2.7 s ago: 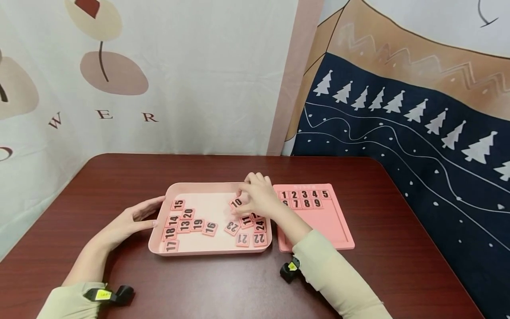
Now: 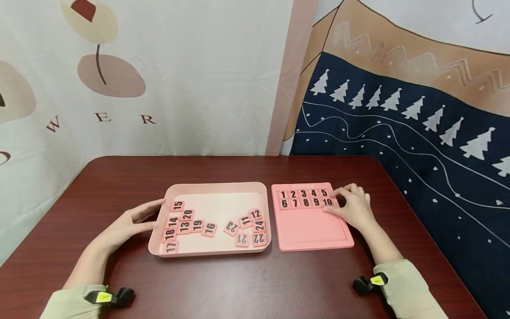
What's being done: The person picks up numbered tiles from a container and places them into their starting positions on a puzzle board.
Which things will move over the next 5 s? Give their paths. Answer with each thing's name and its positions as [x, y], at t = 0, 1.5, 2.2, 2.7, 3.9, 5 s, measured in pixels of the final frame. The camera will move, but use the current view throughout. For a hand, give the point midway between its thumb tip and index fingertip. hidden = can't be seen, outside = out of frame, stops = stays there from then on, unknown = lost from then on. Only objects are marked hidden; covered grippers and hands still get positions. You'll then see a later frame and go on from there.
pink number 11 tile: [245, 221] [245, 221] [245, 220] [247, 221] [284, 209] [290, 217]
right hand: [322, 203] [243, 216] [235, 224] [235, 224] [274, 211] [282, 220]

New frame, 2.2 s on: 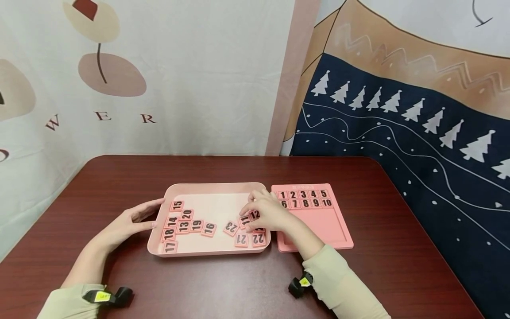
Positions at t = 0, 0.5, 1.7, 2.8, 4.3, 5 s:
pink number 11 tile: [245, 221] [246, 221] [284, 209] [290, 218] [289, 217] [286, 214]
right hand: [235, 224] [235, 225] [274, 212] [281, 220] stops

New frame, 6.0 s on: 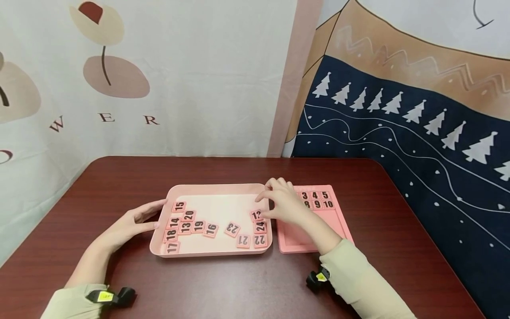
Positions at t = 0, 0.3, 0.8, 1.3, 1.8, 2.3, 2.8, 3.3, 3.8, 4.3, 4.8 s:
pink number 12 tile: [257, 215] [256, 215] [256, 215] [256, 214] [256, 210] [279, 208] [300, 215] stops
right hand: [251, 210] [249, 214] [249, 217] [249, 216] [248, 213] [272, 210] [294, 215] [294, 218] [291, 217] [288, 213] [265, 214]

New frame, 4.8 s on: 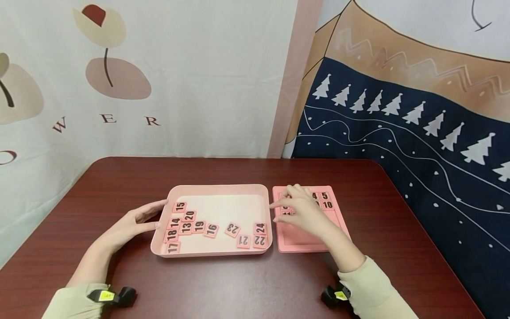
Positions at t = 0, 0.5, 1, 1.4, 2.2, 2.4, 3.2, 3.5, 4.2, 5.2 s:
pink number 13 tile: [186, 228] [186, 228] [186, 228] [186, 228] [186, 229] [187, 233] [202, 226] [202, 226] [209, 220] [297, 217]
right hand: [265, 214] [218, 222] [185, 228] [178, 232] [177, 234] [179, 236] [190, 232] [197, 230] [205, 221] [292, 218]

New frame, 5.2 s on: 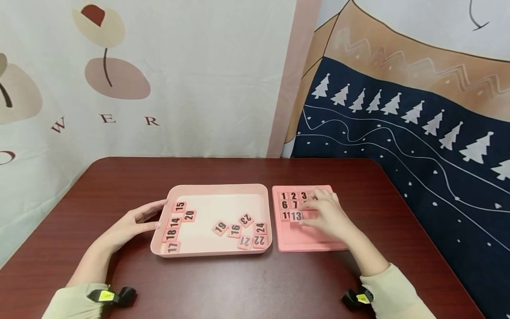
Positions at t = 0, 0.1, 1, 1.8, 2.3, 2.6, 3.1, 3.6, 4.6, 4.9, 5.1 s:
pink number 13 tile: [296, 216] [300, 215] [309, 214] stops
right hand: [292, 218] [296, 217] [304, 216] [287, 211] [231, 213] [200, 216] [176, 218] [167, 224] [174, 227] stops

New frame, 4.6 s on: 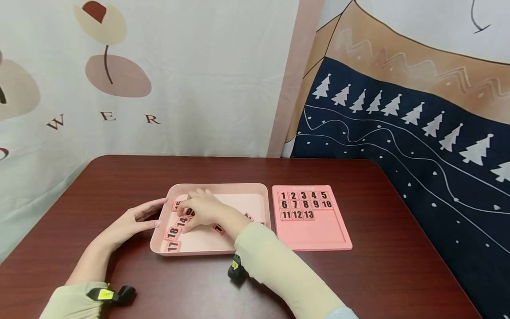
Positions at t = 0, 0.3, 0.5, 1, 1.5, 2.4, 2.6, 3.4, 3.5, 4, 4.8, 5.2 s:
pink number 14 tile: [182, 222] [184, 221] [183, 220] [190, 214] [212, 209] [274, 203] [289, 203] [321, 213] stops
right hand: [173, 226] [176, 225] [175, 224] [180, 218] [203, 211] [267, 205] [282, 205] [315, 215] [315, 215] [313, 215] [317, 219] [294, 208]

